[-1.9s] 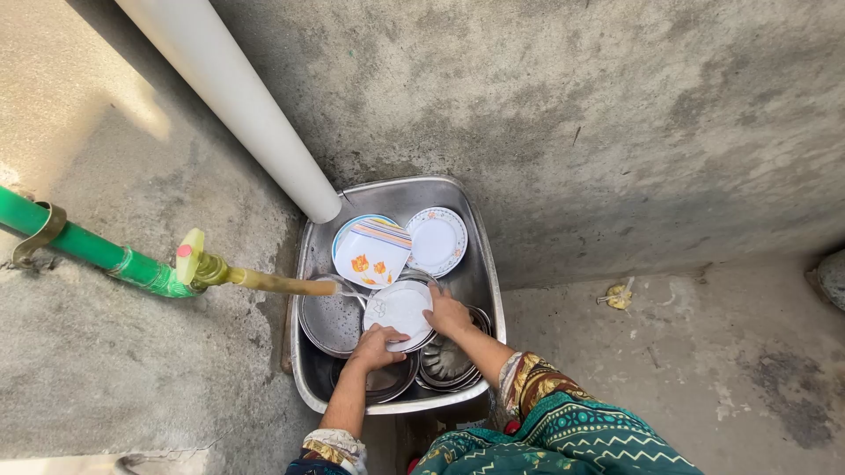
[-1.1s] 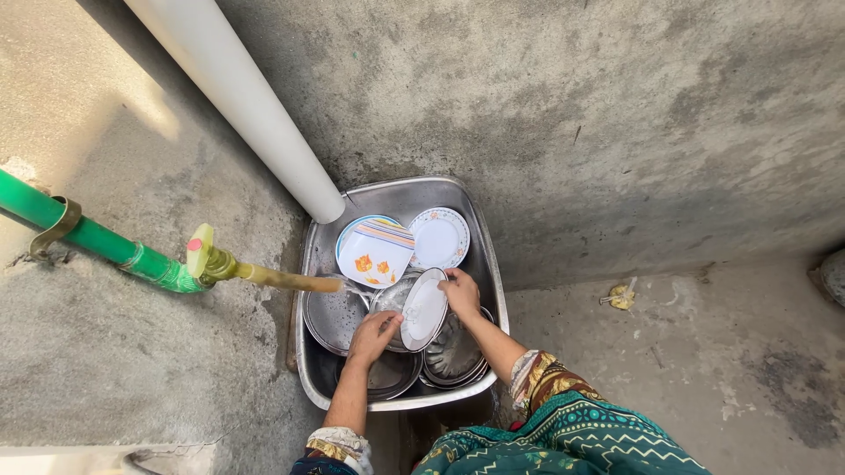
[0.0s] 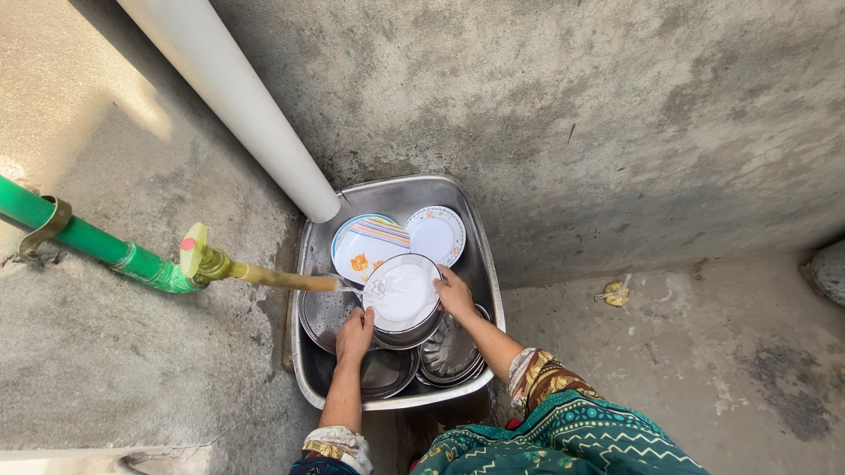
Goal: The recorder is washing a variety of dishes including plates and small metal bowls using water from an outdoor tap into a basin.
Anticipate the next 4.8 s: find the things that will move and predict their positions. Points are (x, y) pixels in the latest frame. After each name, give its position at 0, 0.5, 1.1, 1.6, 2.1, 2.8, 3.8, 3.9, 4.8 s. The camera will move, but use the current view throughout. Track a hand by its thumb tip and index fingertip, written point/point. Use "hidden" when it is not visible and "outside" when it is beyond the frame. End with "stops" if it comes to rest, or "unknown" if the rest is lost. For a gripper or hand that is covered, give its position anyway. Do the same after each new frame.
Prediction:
white deep plate with dark rim: (401, 292) (398, 291) (398, 291) (395, 290) (396, 295) (396, 298) (388, 304) (388, 302) (382, 282)
left hand: (371, 309)/(364, 319) (367, 308)/(360, 318) (368, 309)/(361, 320) (367, 308)/(359, 318) (370, 305)/(354, 307) (370, 312)/(357, 325) (361, 316)/(347, 303) (358, 316)/(342, 291) (348, 307)/(332, 290)
right hand: (434, 280)/(435, 266) (434, 276)/(434, 262) (435, 275)/(435, 263) (428, 281)/(430, 260) (425, 296)/(431, 277) (428, 291)/(432, 274) (427, 287)/(421, 280) (426, 284)/(418, 277) (421, 278)/(411, 273)

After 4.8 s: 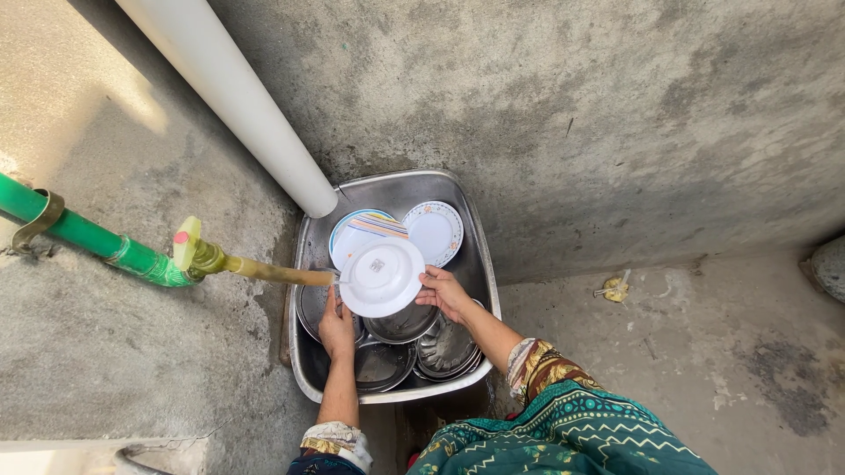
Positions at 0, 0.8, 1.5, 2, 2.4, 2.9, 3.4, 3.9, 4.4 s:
left hand: (347, 302)/(331, 285) (330, 297)/(327, 296) (342, 295)/(338, 308) (341, 295)/(339, 306) (339, 294)/(340, 303) (338, 292)/(340, 301) (336, 294)/(330, 295) (329, 297)/(320, 281) (330, 298)/(318, 284)
right hand: (420, 274)/(411, 269) (409, 287)/(402, 282) (414, 286)/(409, 275) (415, 285)/(409, 275) (415, 284)/(410, 277) (415, 284)/(414, 276) (415, 285)/(416, 276) (421, 279)/(406, 274) (418, 271)/(407, 278)

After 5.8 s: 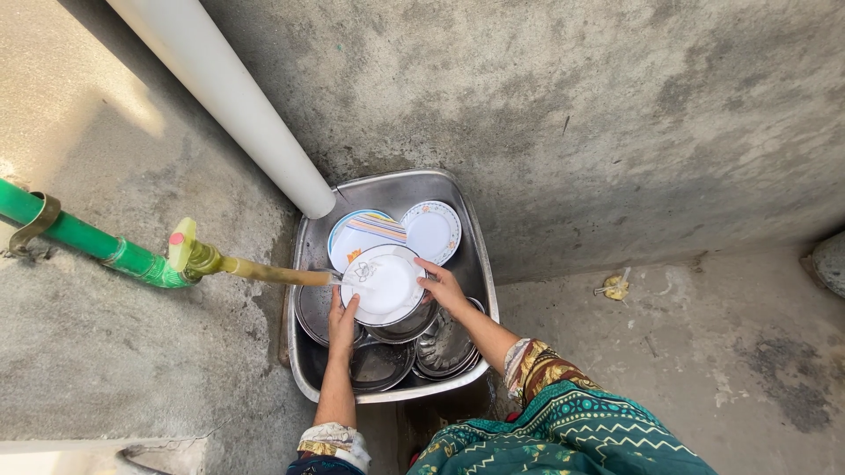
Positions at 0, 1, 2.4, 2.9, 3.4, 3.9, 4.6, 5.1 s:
white deep plate with dark rim: (383, 284) (380, 300) (379, 302) (379, 301) (392, 295) stops
left hand: (356, 296)/(340, 280) (380, 306)/(338, 311) (376, 308)/(338, 314) (378, 307)/(339, 314) (373, 308)/(346, 297) (377, 312)/(354, 301) (378, 308)/(353, 291) (376, 308)/(351, 292)
right hand: (418, 281)/(414, 259) (414, 300)/(409, 266) (415, 300)/(409, 267) (415, 299)/(410, 267) (427, 291)/(428, 263) (429, 288)/(430, 269) stops

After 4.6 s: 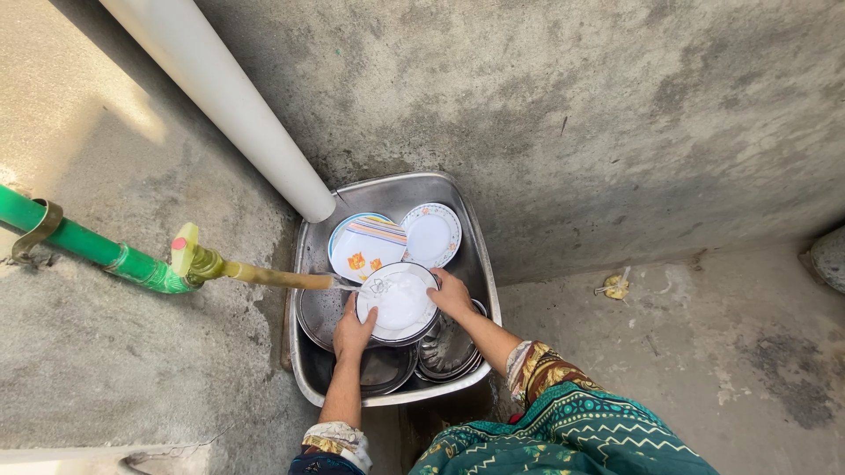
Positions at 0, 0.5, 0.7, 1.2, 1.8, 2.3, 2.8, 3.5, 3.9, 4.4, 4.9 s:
white deep plate with dark rim: (397, 301) (393, 300) (393, 302) (397, 302) (390, 302) (390, 303) (393, 302) (380, 288) stops
left hand: (376, 310)/(350, 293) (373, 310)/(349, 294) (372, 311)/(346, 297) (379, 313)/(353, 299) (373, 315)/(345, 304) (371, 314)/(345, 303) (373, 311)/(348, 300) (356, 303)/(350, 301) (343, 304)/(337, 290) (347, 307)/(321, 290) (362, 314)/(339, 299)
right hand: (429, 290)/(432, 268) (433, 290)/(430, 266) (428, 290)/(427, 268) (436, 289)/(430, 265) (430, 294)/(421, 265) (427, 297)/(421, 268) (431, 292)/(427, 267) (424, 279)/(418, 272) (424, 268)/(414, 284) (413, 283)/(407, 280) (412, 284)/(406, 279)

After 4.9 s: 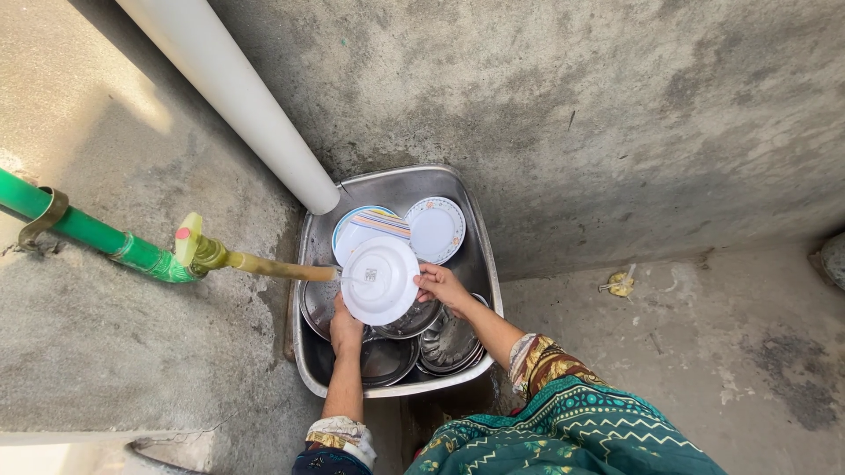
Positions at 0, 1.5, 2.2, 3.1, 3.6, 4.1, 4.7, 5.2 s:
white deep plate with dark rim: (380, 280) (376, 291) (374, 291) (376, 290) (380, 290) (394, 306) (359, 329) (346, 346)
left hand: (364, 306)/(342, 291) (359, 317)/(360, 310) (359, 312)/(357, 307) (331, 297)/(343, 291) (339, 299)/(345, 287) (354, 339)/(356, 332) (397, 378)/(369, 377) (410, 384)/(381, 388)
right hand: (414, 277)/(408, 271) (410, 285)/(405, 279) (411, 285)/(405, 277) (418, 287)/(408, 277) (417, 300)/(406, 281) (426, 301)/(423, 296) (369, 313)/(369, 302) (341, 335)/(342, 319)

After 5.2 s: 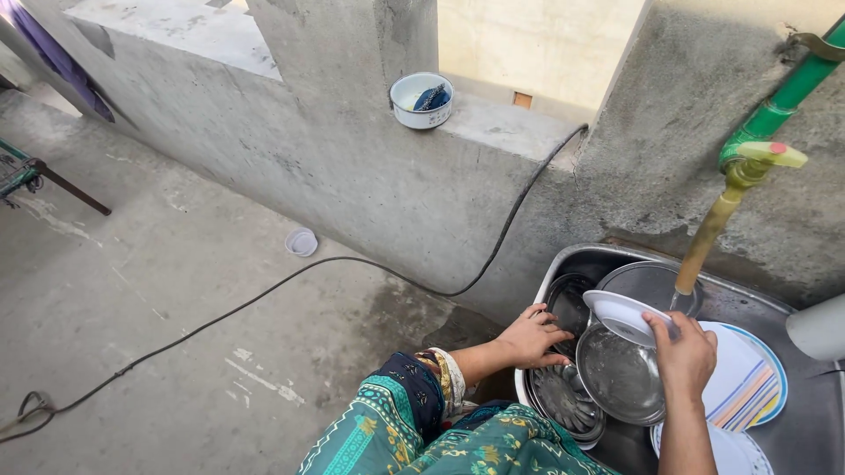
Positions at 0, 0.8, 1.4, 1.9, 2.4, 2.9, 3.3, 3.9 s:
white deep plate with dark rim: (629, 318) (625, 316) (630, 317) (645, 321) (626, 365) (648, 365) (651, 355) (640, 335)
left hand: (567, 367)/(570, 335) (577, 371)/(576, 341) (575, 371)/(576, 342) (572, 385)/(575, 357) (573, 391)/(580, 360) (562, 379)/(558, 341) (561, 375)/(555, 335) (559, 373)/(544, 342)
right hand: (645, 317)/(662, 323) (653, 302)/(663, 304) (661, 304)/(670, 308) (671, 313)/(682, 321) (658, 365)/(669, 371) (687, 366)/(687, 366) (688, 355)/(678, 355) (653, 324)/(652, 318)

